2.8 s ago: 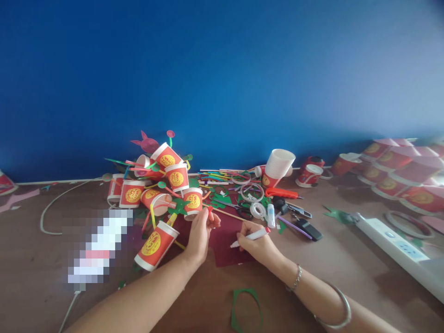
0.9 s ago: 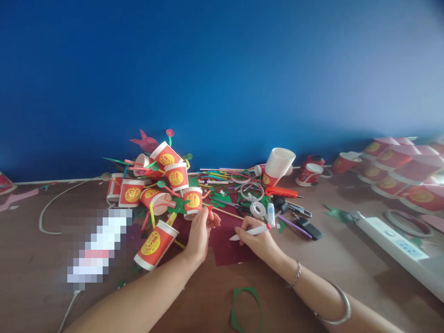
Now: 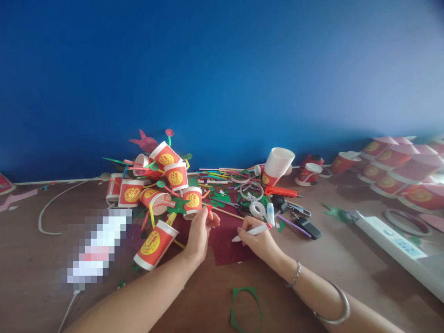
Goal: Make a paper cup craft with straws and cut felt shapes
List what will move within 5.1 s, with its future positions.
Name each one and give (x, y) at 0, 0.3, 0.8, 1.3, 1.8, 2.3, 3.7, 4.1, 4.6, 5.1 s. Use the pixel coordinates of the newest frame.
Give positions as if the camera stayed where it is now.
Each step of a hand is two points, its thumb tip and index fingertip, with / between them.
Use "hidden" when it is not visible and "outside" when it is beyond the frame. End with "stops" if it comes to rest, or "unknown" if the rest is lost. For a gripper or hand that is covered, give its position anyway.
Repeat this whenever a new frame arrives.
white marker with red end: (252, 232) (250, 235) (246, 237) (245, 237) (244, 236) (244, 236) (248, 230) (250, 236) stops
right hand: (238, 229)/(245, 235) (235, 230)/(241, 237) (231, 234)/(239, 240) (231, 235)/(238, 240) (230, 234)/(237, 239) (229, 235)/(236, 239) (234, 223)/(237, 230) (234, 232)/(241, 239) stops

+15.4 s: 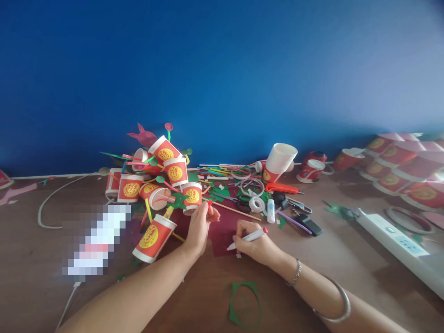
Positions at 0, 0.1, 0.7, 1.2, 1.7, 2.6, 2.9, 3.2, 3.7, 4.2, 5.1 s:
white marker with red end: (248, 239) (248, 238) (248, 237) (248, 237) (248, 236) (254, 229) (254, 230) (252, 234) (252, 233) (252, 235) (243, 240)
right hand: (234, 239)/(241, 242) (234, 238)/(242, 242) (234, 237)/(241, 241) (233, 237)/(241, 241) (234, 236)/(240, 239) (237, 224)/(245, 230) (236, 228)/(246, 235) (236, 232)/(246, 238) (237, 233)/(246, 237) (236, 234)/(246, 240) (228, 239)/(235, 243)

